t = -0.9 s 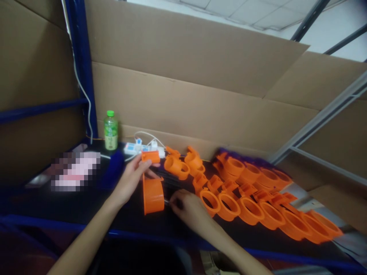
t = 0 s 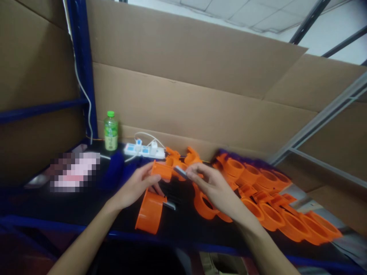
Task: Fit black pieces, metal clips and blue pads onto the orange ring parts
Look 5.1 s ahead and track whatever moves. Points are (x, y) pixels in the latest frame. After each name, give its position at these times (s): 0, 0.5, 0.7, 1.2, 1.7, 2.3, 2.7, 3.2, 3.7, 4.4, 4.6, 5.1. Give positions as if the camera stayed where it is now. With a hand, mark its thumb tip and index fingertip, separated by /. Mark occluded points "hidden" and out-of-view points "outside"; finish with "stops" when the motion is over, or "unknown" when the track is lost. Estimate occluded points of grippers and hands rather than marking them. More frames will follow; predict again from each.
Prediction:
orange ring part: (153, 201) (147, 204) (149, 206) (149, 206) (149, 209) (148, 210) (148, 209) (150, 210) (147, 199) (147, 192) stops
silver metal clip: (181, 172) (180, 175) (181, 176) (182, 177) (183, 180) (183, 181) (182, 178) (173, 174) (158, 161) (150, 156) stops
left hand: (162, 174)/(167, 167) (160, 175)/(166, 163) (162, 177)/(165, 160) (163, 179)/(164, 159) (165, 182)/(166, 161) (166, 186)/(167, 164) (163, 183)/(166, 162) (166, 185)/(168, 165) (161, 172)/(164, 166) (154, 161)/(154, 161) stops
right hand: (187, 169)/(188, 178) (188, 172)/(190, 182) (188, 173)/(191, 182) (185, 175)/(189, 183) (192, 176)/(194, 184) (191, 176)/(194, 184) (189, 174)/(193, 181) (179, 170)/(181, 177) (164, 158)/(164, 161) (167, 180)/(164, 176) (169, 180)/(165, 176) (175, 166)/(175, 163)

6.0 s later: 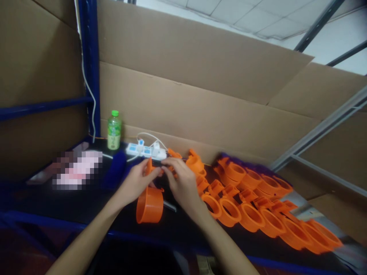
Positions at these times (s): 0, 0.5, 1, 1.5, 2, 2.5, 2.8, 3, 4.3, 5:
orange ring part: (150, 197) (132, 179) (133, 179) (138, 184) (144, 193) (144, 192) (147, 193) (148, 194) (148, 198) (153, 192)
silver metal clip: (134, 149) (121, 144) (122, 143) (134, 146) (140, 150) (144, 154) (147, 155) (147, 155) (149, 157) hidden
black plastic piece: (158, 163) (127, 146) (127, 146) (139, 151) (150, 158) (149, 158) (152, 160) (152, 160) (154, 161) hidden
left hand: (161, 168)/(160, 165) (125, 144)/(133, 148) (122, 144)/(132, 146) (138, 148)/(142, 150) (149, 156)/(151, 155) (149, 155)/(151, 155) (151, 157)/(152, 156) (152, 157)/(152, 156) (153, 159)/(153, 159) unknown
right hand: (166, 167)/(161, 164) (152, 170)/(148, 169) (151, 185)/(150, 180) (160, 167)/(158, 163) (163, 163)/(156, 155) (163, 168)/(157, 158) (160, 167)/(155, 155) (158, 168)/(157, 151) (157, 173)/(158, 152) (159, 169)/(159, 151)

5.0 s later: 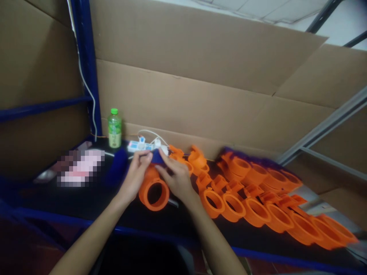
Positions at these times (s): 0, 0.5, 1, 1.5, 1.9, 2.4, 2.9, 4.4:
orange ring part: (154, 188) (132, 168) (141, 174) (146, 177) (146, 178) (150, 176) (152, 175) (219, 163)
blue pad: (157, 157) (114, 141) (128, 145) (131, 149) (133, 149) (141, 163) (144, 174) hidden
blue pad: hidden hidden (149, 150) (150, 154) (149, 155) (158, 162) (162, 171) hidden
right hand: (160, 166)/(159, 147) (142, 171)/(143, 161) (152, 155)/(153, 145) (153, 159)/(155, 154) (151, 163)/(154, 157) (156, 160)/(156, 152) (160, 161)/(158, 155) (216, 161)/(223, 157)

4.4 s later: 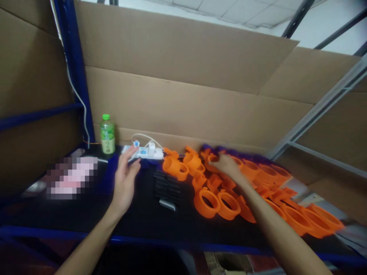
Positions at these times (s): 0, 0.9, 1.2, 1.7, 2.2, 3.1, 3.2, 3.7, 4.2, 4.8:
orange ring part: (193, 161) (193, 161) (193, 161) (192, 159) (151, 181) (141, 192) (139, 195) (140, 200) (140, 206) (145, 209)
silver metal clip: hidden hidden hidden hidden hidden (164, 202) (169, 192) (175, 174) (176, 177) (171, 181)
left hand: (139, 161)/(138, 147) (143, 163)/(147, 159) (144, 162)/(147, 160) (144, 161)/(148, 160) (144, 160)/(153, 157) (150, 164)/(154, 163) (152, 165)/(156, 165) (159, 173)/(161, 168) (165, 183)/(166, 177) (170, 200)/(173, 181)
right hand: (210, 161)/(217, 156) (208, 160)/(211, 159) (191, 154)/(199, 156) (196, 152)/(198, 153) (163, 174)/(154, 176) (173, 200)/(170, 202) (174, 192)/(173, 195) (179, 173)/(180, 179) (181, 176)/(183, 184) (177, 182)/(178, 187)

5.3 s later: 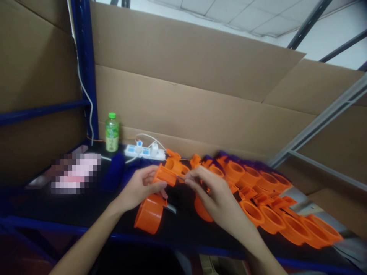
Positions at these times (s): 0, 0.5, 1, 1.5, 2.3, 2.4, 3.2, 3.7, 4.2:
orange ring part: (153, 205) (148, 203) (149, 202) (150, 202) (151, 212) (151, 212) (142, 185) (143, 186) (149, 190)
silver metal clip: (181, 177) (182, 178) (183, 179) (183, 180) (171, 175) (167, 172) (146, 149) (148, 150) (153, 154)
black plastic piece: hidden hidden hidden hidden hidden hidden hidden (179, 201) (185, 181)
left hand: (167, 183)/(168, 175) (161, 171)/(168, 170) (160, 170)/(166, 170) (161, 173)/(167, 170) (170, 184)/(174, 179) (169, 184)/(173, 179) (147, 157)/(148, 155) (148, 158)/(149, 158) (154, 162)/(153, 160)
right hand: (188, 178)/(188, 184) (187, 176)/(187, 184) (184, 172)/(185, 179) (184, 174)/(186, 181) (174, 174)/(175, 178) (170, 171)/(171, 176) (185, 204)/(182, 201) (186, 203)/(181, 199) (191, 184)/(188, 179)

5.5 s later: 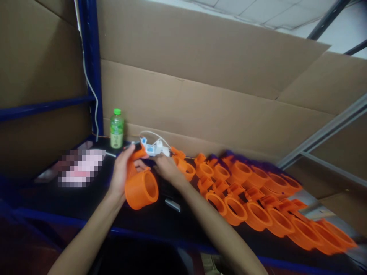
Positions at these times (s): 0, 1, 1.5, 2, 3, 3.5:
orange ring part: (140, 182) (148, 188) (148, 190) (147, 195) (147, 197) (146, 200)
silver metal clip: (131, 144) (141, 152) (143, 153) (146, 153) (151, 155) (152, 154)
black plastic piece: (137, 147) (149, 154) (149, 157) (150, 159) (151, 159) (153, 158)
blue pad: hidden (154, 158) (153, 158) (161, 162) (162, 164) (157, 162)
left hand: (135, 145)/(142, 150) (149, 153)/(146, 153) (151, 155)/(147, 154) (155, 157)/(153, 157) (156, 163)/(155, 159) (150, 156)/(158, 160)
right hand: (155, 165)/(150, 158) (158, 162)/(155, 157) (159, 166)/(153, 159) (161, 168)/(161, 157) (164, 169)/(160, 155) (162, 168)/(159, 156)

